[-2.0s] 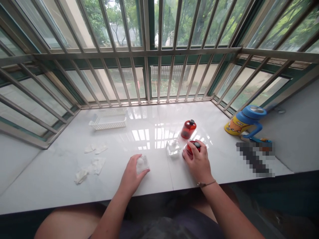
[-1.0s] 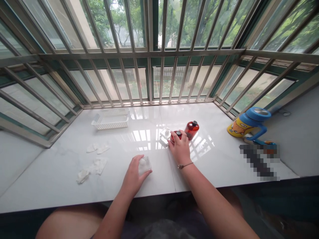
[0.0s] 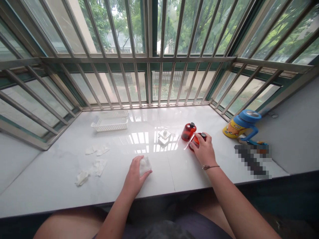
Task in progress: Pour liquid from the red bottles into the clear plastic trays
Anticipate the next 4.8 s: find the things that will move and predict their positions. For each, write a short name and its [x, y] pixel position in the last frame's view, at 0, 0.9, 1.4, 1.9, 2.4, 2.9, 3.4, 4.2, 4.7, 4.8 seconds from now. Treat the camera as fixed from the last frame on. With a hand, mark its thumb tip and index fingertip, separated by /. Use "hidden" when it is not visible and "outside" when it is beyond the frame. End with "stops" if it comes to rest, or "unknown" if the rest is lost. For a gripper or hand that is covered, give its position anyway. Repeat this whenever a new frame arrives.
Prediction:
red bottle: [197, 140] [185, 130] stops
red bottle: [188, 131] [188, 131] [188, 131] [178, 123] [159, 120] [173, 157] stops
black bottle cap: [192, 125] [192, 125] [192, 125] [181, 120] [167, 114] [176, 151] [174, 155] stops
right hand: [192, 142]/[194, 134] [171, 139]/[168, 130] [161, 135]/[160, 130] [171, 114]/[175, 112] [167, 118]/[164, 109] [177, 155]/[175, 142] [165, 162]/[172, 150] stops

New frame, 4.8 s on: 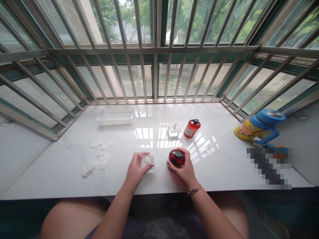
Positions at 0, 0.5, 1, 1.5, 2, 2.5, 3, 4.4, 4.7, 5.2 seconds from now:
translucent white stopper: [147, 160] [147, 160] [146, 160] [145, 159] [141, 160] [135, 159] hidden [106, 157] stops
left hand: [152, 163]/[146, 155] [152, 162]/[148, 156] [152, 163]/[146, 157] [149, 161]/[148, 157] [144, 160]/[143, 157] [137, 159]/[137, 154] [108, 159]/[110, 155] [183, 167]/[178, 151] [181, 165]/[178, 149] [176, 156]/[175, 150]

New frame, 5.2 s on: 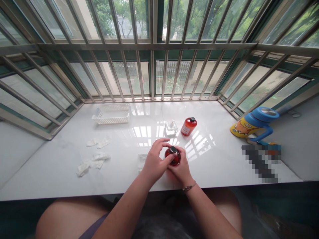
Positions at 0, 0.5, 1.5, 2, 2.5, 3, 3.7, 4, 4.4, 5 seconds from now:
red bottle: [173, 157] [172, 157] [177, 154] [174, 157] [174, 157] [175, 156] [153, 174] [150, 175] [150, 174] [154, 178]
clear square container: [143, 162] [143, 162] [143, 164] [143, 172] [174, 185] [194, 180] [187, 178] [181, 178] [180, 179] [178, 180]
black bottle cap: [172, 150] [121, 161] [117, 172] stops
left hand: [172, 154]/[171, 148] [122, 164]/[123, 161] [147, 170]/[141, 156] [149, 182]/[142, 161] [180, 210]/[173, 167] [177, 168]/[176, 142] [161, 189]/[154, 160] [160, 193]/[149, 161] [159, 187]/[148, 162] [157, 192]/[156, 166]
right hand: [165, 161]/[174, 148] [164, 160]/[174, 148] [168, 163]/[177, 145] [174, 181]/[183, 162] [166, 196]/[176, 168] [185, 189]/[196, 169] [179, 189]/[189, 168] [176, 190]/[185, 168] [175, 191]/[184, 169] [173, 189]/[180, 169]

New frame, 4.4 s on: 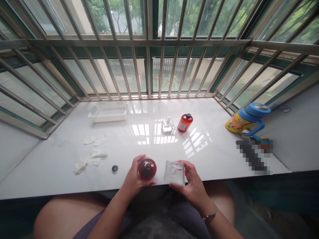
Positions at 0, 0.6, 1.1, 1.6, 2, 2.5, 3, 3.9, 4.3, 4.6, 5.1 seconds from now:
red bottle: [147, 169] [150, 173] [151, 174] stops
left hand: [155, 182]/[144, 158] [154, 185]/[152, 161] [157, 188]/[154, 162] stops
right hand: [171, 184]/[179, 163] [169, 183]/[175, 163] [172, 181]/[174, 163] [173, 180]/[171, 162] [175, 179]/[169, 160] [176, 179]/[168, 160] stops

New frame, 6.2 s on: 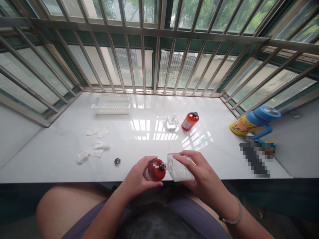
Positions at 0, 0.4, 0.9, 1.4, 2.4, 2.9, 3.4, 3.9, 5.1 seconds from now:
right hand: [183, 170]/[174, 157] [185, 169]/[174, 157] [188, 169]/[173, 158] [195, 172]/[174, 158] [193, 167]/[173, 161] [191, 166]/[173, 160] [190, 166]/[172, 161] [189, 166]/[171, 161] [187, 164]/[168, 163]

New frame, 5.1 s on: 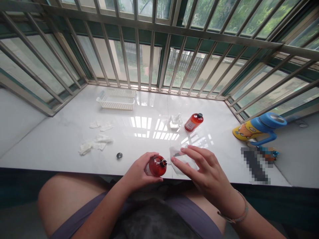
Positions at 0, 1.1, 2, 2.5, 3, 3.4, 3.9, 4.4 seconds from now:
red bottle: [157, 166] [156, 167] [160, 169] [161, 169] stops
clear square container: [182, 161] [179, 161] [186, 162] [189, 165] [188, 164] stops
left hand: [162, 181]/[159, 156] [162, 182]/[159, 156] [168, 186]/[162, 158] [169, 186]/[163, 158] [170, 187]/[164, 159] [171, 188]/[164, 158] stops
right hand: [191, 163]/[173, 160] [188, 163]/[170, 159] [184, 172]/[190, 148] [186, 176]/[190, 149] [185, 176]/[190, 148] [185, 174]/[187, 148] [185, 167]/[183, 147] [184, 166]/[182, 146]

